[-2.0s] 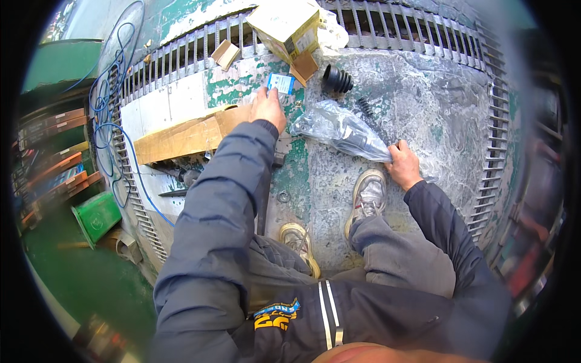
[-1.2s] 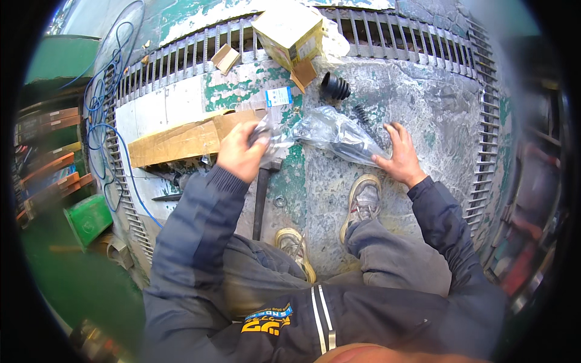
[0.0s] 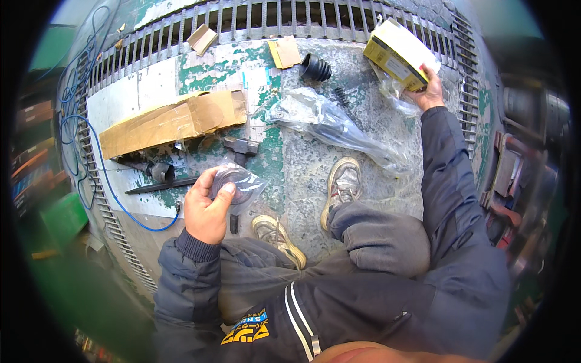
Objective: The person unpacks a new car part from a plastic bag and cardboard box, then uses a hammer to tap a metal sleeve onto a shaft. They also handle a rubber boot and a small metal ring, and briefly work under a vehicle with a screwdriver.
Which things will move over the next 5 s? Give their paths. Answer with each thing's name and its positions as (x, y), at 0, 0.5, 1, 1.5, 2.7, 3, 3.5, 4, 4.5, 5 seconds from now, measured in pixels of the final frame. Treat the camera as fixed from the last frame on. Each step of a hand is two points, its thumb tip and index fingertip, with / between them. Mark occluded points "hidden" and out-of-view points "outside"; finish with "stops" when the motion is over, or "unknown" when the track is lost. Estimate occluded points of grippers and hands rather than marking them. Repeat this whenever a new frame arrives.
black ribbed rubber boot: (316, 68) (316, 68) (316, 68) (316, 68) (316, 68) (316, 68) (313, 68) (315, 79) (293, 110) (293, 110)
small clear bag of metal clamps: (234, 184) (300, 160) (300, 111) (291, 111) (291, 111) (291, 111) (291, 111) (291, 111) hidden hidden
small dark coil spring: (342, 97) (342, 97) (342, 97) hidden (298, 114) (299, 109) (299, 109) (299, 109) hidden hidden
left hand: (230, 185)/(232, 171) (291, 167)/(295, 152) (299, 182)/(292, 162) (290, 186)/(283, 164) (287, 196)/(281, 169) (285, 197)/(277, 170) (283, 197)/(277, 171) (286, 203)/(277, 177) (285, 208)/(275, 181) (289, 226)/(281, 199)
right hand: (425, 64)/(416, 63) (332, 150)/(325, 120) (308, 121)/(309, 107) (320, 95)/(325, 81) (309, 118)/(307, 114) (307, 97)/(302, 80) (318, 83)/(317, 54) (331, 91)/(314, 61) (315, 114)/(294, 95) (311, 97)/(300, 69)

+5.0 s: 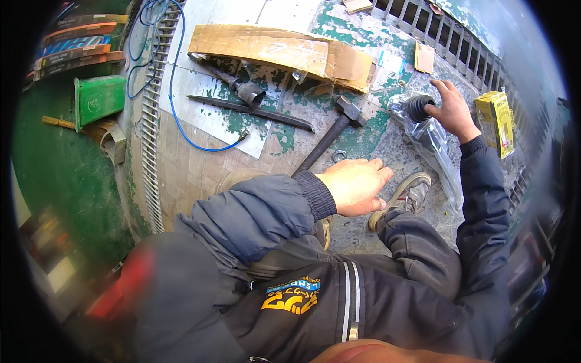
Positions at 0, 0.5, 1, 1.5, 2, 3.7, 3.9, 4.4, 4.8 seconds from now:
long brown cardboard box: (284, 51) (284, 51) (284, 51) (284, 51) (282, 50) (281, 15) stops
left hand: (380, 205)/(382, 177) (378, 207)/(379, 180) (396, 202)/(396, 175) (365, 202)/(367, 180) (315, 95)/(304, 89) (360, 196)/(359, 164) (358, 200)/(351, 177) (344, 225)/(346, 203) (322, 187)/(327, 171)
right hand: (432, 107)/(434, 80) (435, 111)/(438, 83) (500, 196)/(516, 141) (354, 262)/(348, 213) (369, 271)/(361, 232) (371, 271)/(359, 227) (370, 271)/(360, 227) (365, 275)/(353, 237) (361, 283)/(339, 253)

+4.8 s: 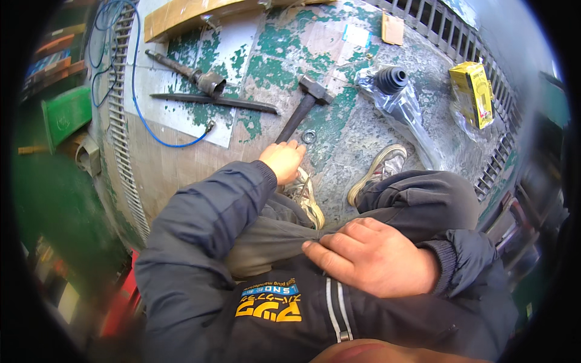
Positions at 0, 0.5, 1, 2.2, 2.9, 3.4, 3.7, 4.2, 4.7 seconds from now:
old metal shaft with joint cup: (197, 77) (197, 77) (197, 77) (201, 79) (229, 99) (318, 156) (372, 208) (411, 207) (376, 166)
small metal ring: (309, 137) (325, 139) (344, 142) (383, 202) (409, 176) (421, 201) (446, 231) (429, 306) (352, 332)
left hand: (294, 170)/(298, 153) (310, 140)/(312, 137) (345, 156)/(336, 133) (177, 70)/(182, 62) (223, 131)/(212, 130) (296, 248)/(278, 244) (352, 309)/(325, 285) (357, 306)/(352, 285) (319, 200)/(326, 167)
right hand: (340, 272)/(313, 245) (345, 273)/(335, 251) (361, 276)/(348, 247) (379, 226)/(396, 191) (363, 213)/(382, 159) (371, 197)/(370, 173) (417, 232)/(395, 208) (410, 294)/(406, 280) (344, 330)/(340, 315)

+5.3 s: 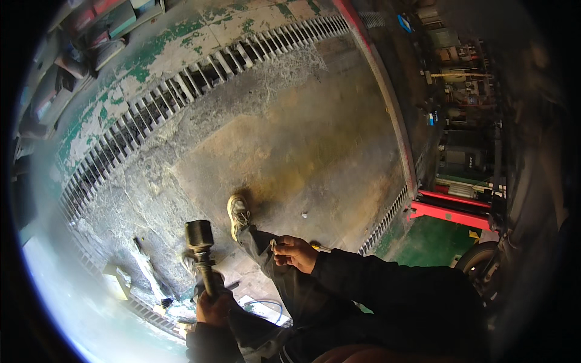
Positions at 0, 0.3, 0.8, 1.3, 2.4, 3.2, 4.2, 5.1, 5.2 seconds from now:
old metal shaft with joint cup: (203, 260) (194, 226) (108, 112) outside outside outside outside stops
small metal ring: (274, 246) (238, 248) (177, 97) (249, 8) (389, 11) (398, 2) outside outside outside
left hand: (225, 294)/(222, 292) (211, 276)/(201, 276) (97, 167)/(90, 172) outside outside outside outside outside outside
right hand: (276, 247)/(272, 245) (240, 250)/(236, 248) (179, 95)/(179, 99) (253, 1)/(249, 12) (392, 10)/(387, 14) (400, 2)/(398, 3) outside outside outside

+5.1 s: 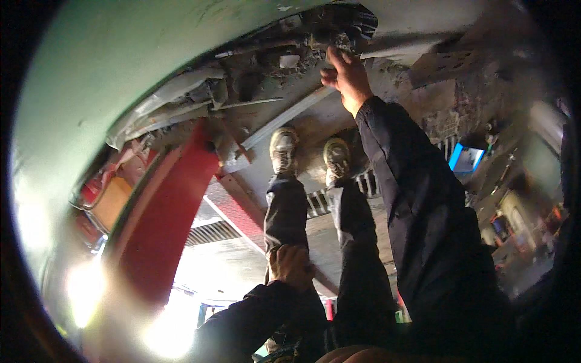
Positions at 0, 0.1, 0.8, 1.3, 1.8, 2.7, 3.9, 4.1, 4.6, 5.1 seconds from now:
left hand: (311, 266)/(304, 248) (316, 264)/(307, 249) (308, 259)/(304, 249) (326, 254)/(317, 246) (268, 82)/(259, 70) (265, 47)/(264, 46) (266, 52)/(263, 49) (265, 48)/(264, 42) stops
right hand: (328, 52)/(328, 56) (325, 47)/(329, 46) (313, 67)/(308, 39) (340, 199)/(339, 175) (301, 46)/(302, 27) (306, 48)/(303, 29) (306, 52)/(301, 33) (318, 56)/(316, 37) (303, 44)/(301, 26) (305, 49)/(304, 31)

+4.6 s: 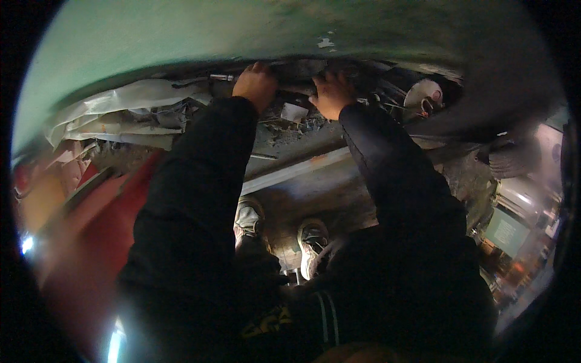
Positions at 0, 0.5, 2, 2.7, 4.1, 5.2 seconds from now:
left hand: (267, 87)/(266, 83) (271, 89)/(271, 82) (271, 86)/(270, 80) (271, 96)/(273, 89) (204, 346)/(190, 336) (70, 301)/(70, 294)
right hand: (314, 97)/(319, 75) (313, 104)/(319, 82) (316, 110)/(320, 80) (254, 262)/(254, 220) (239, 311)/(221, 293) (61, 276)/(56, 256)

